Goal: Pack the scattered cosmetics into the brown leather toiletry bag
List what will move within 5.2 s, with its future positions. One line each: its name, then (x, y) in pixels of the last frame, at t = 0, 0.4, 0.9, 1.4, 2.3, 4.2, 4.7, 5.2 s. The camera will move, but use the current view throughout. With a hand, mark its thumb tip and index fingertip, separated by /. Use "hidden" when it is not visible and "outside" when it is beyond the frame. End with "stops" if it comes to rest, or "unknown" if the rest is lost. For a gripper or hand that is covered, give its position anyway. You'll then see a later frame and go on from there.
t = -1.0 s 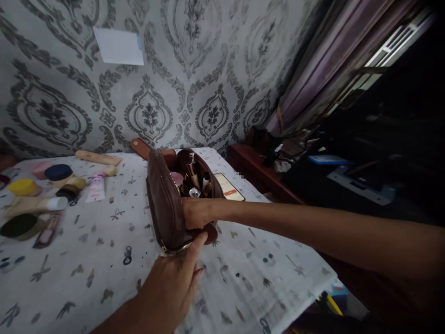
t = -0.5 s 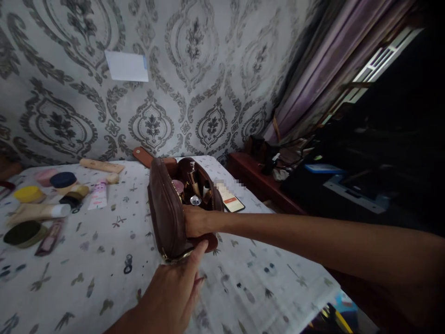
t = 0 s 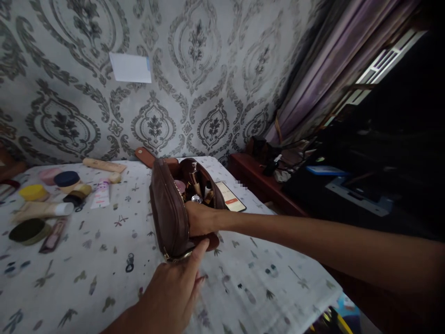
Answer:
left hand: (197, 279)/(211, 242) (184, 189)/(188, 189) (199, 195)/(201, 195) (192, 197)/(197, 200) (197, 195)/(200, 194) unknown

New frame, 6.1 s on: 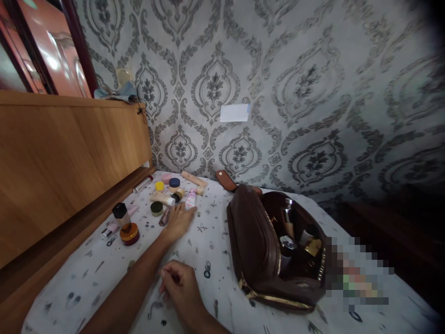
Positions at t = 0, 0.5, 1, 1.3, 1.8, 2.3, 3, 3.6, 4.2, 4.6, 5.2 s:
pink rectangular lip gloss: (165, 217) (165, 217) (165, 217) (165, 217) (165, 217) (165, 217) (172, 215) (178, 213) (184, 223) (184, 230) (188, 231)
left hand: (192, 214)/(196, 208) (192, 213)/(194, 210) (191, 214)/(193, 210) (190, 213)/(192, 208) (188, 213)/(194, 209) (188, 218)/(194, 213) (161, 221)/(165, 215) (174, 220)/(174, 214) (179, 225)/(179, 219) (183, 229)/(183, 219) (190, 238)/(191, 233)
right hand: (157, 268)/(159, 281) (159, 270)/(159, 282) (160, 275)/(158, 284) (160, 277)/(160, 282) (161, 275)/(160, 282) (162, 272)/(159, 281) (158, 270)/(158, 281) (180, 242)/(179, 240) (195, 229)/(194, 223) (186, 237)/(184, 233) (187, 238)/(189, 225)

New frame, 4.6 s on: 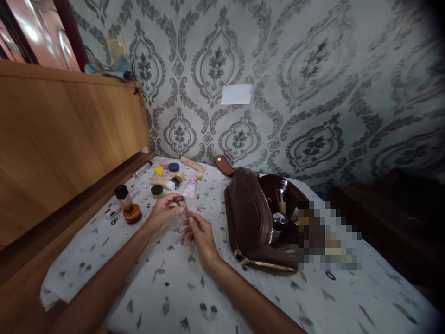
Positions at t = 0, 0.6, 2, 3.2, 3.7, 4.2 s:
pink rectangular lip gloss: (185, 210) (188, 211) (186, 212) (283, 234) (312, 226) (306, 220)
left hand: (185, 208)/(184, 199) (191, 215)/(192, 211) (189, 214)/(189, 209) (252, 256)/(262, 249) (278, 279)/(301, 259) (268, 274)/(299, 253)
right hand: (188, 214)/(185, 212) (188, 215)/(189, 204) (188, 219)/(184, 215) (290, 243)/(295, 212) (328, 227)/(330, 205) (318, 216)/(312, 203)

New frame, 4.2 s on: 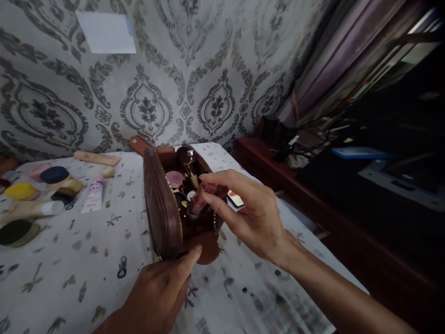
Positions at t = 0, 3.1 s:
right hand: (205, 194)/(196, 180) (189, 176)/(182, 181)

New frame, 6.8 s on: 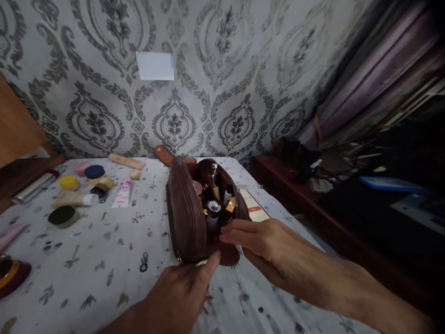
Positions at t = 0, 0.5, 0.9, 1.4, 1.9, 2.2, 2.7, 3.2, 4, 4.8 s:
left hand: (202, 282)/(220, 251) (200, 278)/(215, 250) (159, 238)/(171, 210) (118, 208)/(126, 201) (79, 208)/(87, 197) (71, 213)/(79, 198) (85, 211)/(77, 199) (64, 197)/(62, 192) (84, 212)/(80, 204) (82, 213)/(81, 200)
right hand: (244, 243)/(224, 256) (240, 257)/(209, 258) unknown

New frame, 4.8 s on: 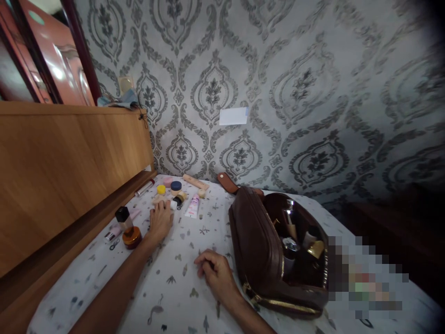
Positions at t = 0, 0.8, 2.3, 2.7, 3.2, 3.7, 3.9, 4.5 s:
cream tube with white cap: (163, 199) (163, 202) (165, 193) (184, 214) (194, 238) (196, 242) (200, 242) (313, 232)
left hand: (170, 214)/(170, 204) (171, 213)/(170, 204) (175, 197)/(173, 190) (179, 212)/(177, 206) (185, 237)/(186, 225) (194, 249)/(190, 229) (196, 252)/(192, 229) (251, 310)/(266, 288)
right hand: (203, 265)/(194, 267) (201, 265)/(194, 267) (203, 267)/(193, 267) (198, 255)/(195, 247) (206, 246)/(201, 256) (205, 249)/(201, 243) (208, 249)/(204, 242) (320, 245)/(300, 219)

